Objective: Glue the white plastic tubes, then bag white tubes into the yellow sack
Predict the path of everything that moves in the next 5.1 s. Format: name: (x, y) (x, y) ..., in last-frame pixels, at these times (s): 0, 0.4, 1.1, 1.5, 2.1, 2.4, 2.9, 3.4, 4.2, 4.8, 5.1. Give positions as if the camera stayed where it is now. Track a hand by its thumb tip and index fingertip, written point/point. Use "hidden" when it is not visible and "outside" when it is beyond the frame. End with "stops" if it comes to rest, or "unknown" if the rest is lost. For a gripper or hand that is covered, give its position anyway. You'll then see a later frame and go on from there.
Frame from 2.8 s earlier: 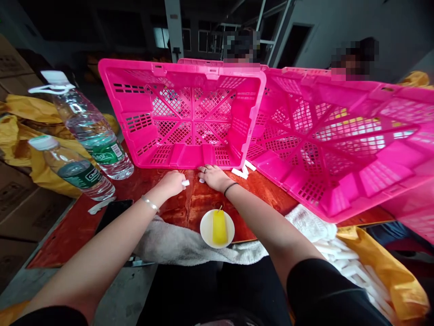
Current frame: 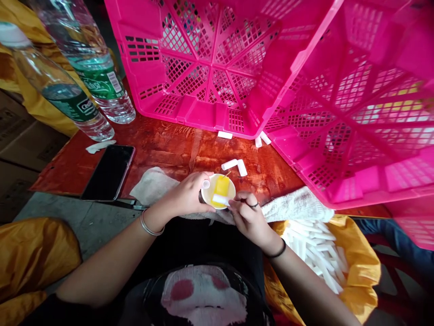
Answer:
short white plastic tube cap: (206, 185) (206, 185) (218, 189) (231, 202) hidden hidden hidden hidden hidden hidden hidden
white plastic tube: (223, 200) (227, 201) (243, 193) (246, 202) hidden hidden hidden hidden hidden hidden hidden
short white plastic tube cap: (230, 165) (230, 165) (230, 165) (230, 165) (230, 165) (233, 160) (189, 167) (200, 190) (207, 189) stops
white plastic tube: (258, 142) (258, 142) (258, 142) (258, 142) (258, 142) (263, 138) (255, 177) (230, 186) (230, 198) (225, 201) (227, 201)
left hand: (214, 211)/(214, 180) (213, 211)/(215, 179) (218, 192)/(221, 184) (232, 207)/(230, 202) (237, 166)/(241, 153) (231, 163)/(231, 158) (188, 169)/(188, 165) (206, 209)/(203, 188) (213, 211)/(211, 187) (214, 210)/(214, 184) (214, 210)/(213, 184)
right hand: (231, 207)/(228, 203) (233, 208)/(230, 201) (244, 197)/(241, 190) (250, 194)/(249, 205) (309, 224)/(323, 230) (267, 141)/(265, 142) (257, 181)/(252, 174) (235, 189)/(228, 184) (235, 203)/(229, 194) (232, 207)/(227, 201) (232, 206)/(229, 201)

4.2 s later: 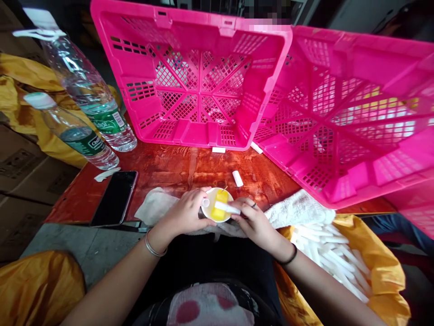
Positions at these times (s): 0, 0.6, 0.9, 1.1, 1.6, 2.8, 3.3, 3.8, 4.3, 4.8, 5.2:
white plastic tube: (227, 208) (223, 211) (226, 212) (226, 213) (236, 199) hidden hidden hidden hidden hidden hidden
short white plastic tube cap: (218, 149) (218, 149) (218, 149) (218, 149) (218, 149) (218, 149) (215, 160) (212, 158) (209, 153) (190, 193) (205, 200)
white plastic tube: (256, 148) (256, 148) (256, 148) (256, 148) (256, 148) (256, 148) (256, 148) (252, 157) (248, 168) (256, 198) (226, 193)
left hand: (214, 223)/(209, 200) (214, 222)/(212, 196) (214, 222)/(211, 197) (214, 222)/(211, 198) (207, 200)/(209, 193) (213, 154)/(216, 149) (214, 161)/(218, 159) (210, 160)/(212, 156) (212, 157)/(212, 153) (193, 197)/(196, 193) (213, 222)/(211, 194)
right hand: (233, 213)/(226, 205) (231, 217)/(225, 212) (231, 216)/(227, 211) (231, 216)/(228, 211) (243, 202)/(240, 198) unknown

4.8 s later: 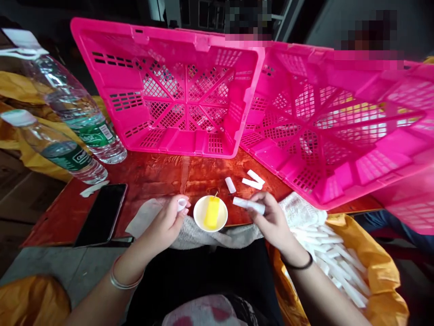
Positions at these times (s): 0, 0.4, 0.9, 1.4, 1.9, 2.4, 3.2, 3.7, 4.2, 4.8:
short white plastic tube cap: (182, 205) (198, 211) (197, 210) (197, 210) (197, 210) (197, 210) (204, 209) (225, 231) (255, 265) hidden
white plastic tube: (248, 205) (219, 202) (218, 209) (217, 216) (215, 222) (216, 221) (226, 211) (237, 230) (271, 262) hidden
left hand: (185, 208)/(187, 204) (207, 233)/(204, 204) (208, 234)/(203, 205) (208, 232)/(202, 207) (208, 233)/(204, 202) (208, 232)/(204, 204) (202, 213)/(206, 207) (223, 235)/(223, 229) (242, 271)/(241, 234) (207, 231)/(202, 190)
right hand: (248, 204)/(249, 203) (224, 208)/(218, 201) (224, 214)/(218, 211) (225, 220)/(218, 214) (224, 226)/(218, 219) (225, 223)/(220, 215) (230, 213)/(227, 208) (240, 212)/(244, 232) (292, 247)/(292, 268) (208, 197)/(208, 196)

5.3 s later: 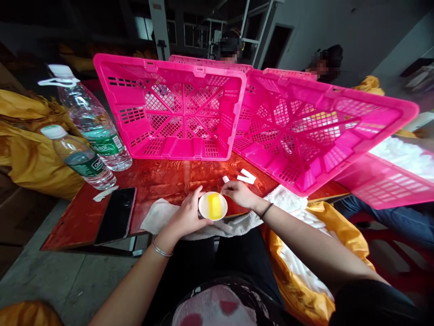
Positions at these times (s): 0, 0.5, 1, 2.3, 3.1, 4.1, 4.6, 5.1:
short white plastic tube cap: (226, 179) (226, 179) (226, 179) (226, 179) (197, 198) (204, 203) stops
white plastic tube: (245, 179) (245, 179) (245, 179) (245, 179) (221, 194) (219, 198) stops
thin wooden stick: (222, 192) (227, 195) (233, 198) (217, 189) stops
left hand: (211, 222)/(203, 185) (211, 222)/(204, 186) (211, 222)/(204, 187) (203, 175)/(207, 169) (201, 200)/(199, 197) (214, 226)/(209, 198) stops
right hand: (224, 190)/(220, 195) (221, 190)/(219, 195) (240, 194)/(236, 199) (260, 172)/(255, 172) (228, 198)/(220, 191) (226, 201)/(221, 198) (225, 199)/(223, 197) (227, 199)/(223, 194)

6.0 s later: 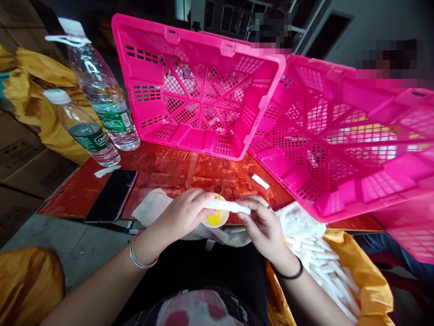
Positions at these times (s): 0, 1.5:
left hand: (210, 207)/(216, 199) (158, 195)/(155, 182)
right hand: (241, 214)/(237, 204) (306, 228)/(309, 217)

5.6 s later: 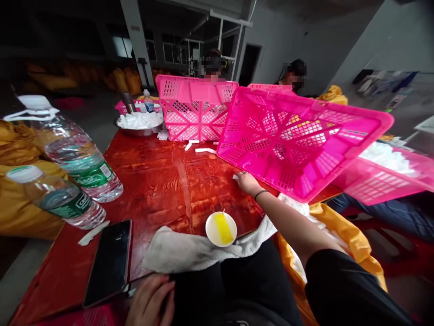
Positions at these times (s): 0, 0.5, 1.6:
white plastic tube: (236, 177) (223, 160) hidden
left hand: (174, 287)/(181, 279) (187, 171)/(183, 165) (178, 150)/(174, 148)
right hand: (236, 177)/(237, 178) (221, 162)/(222, 163) (181, 130)/(182, 128)

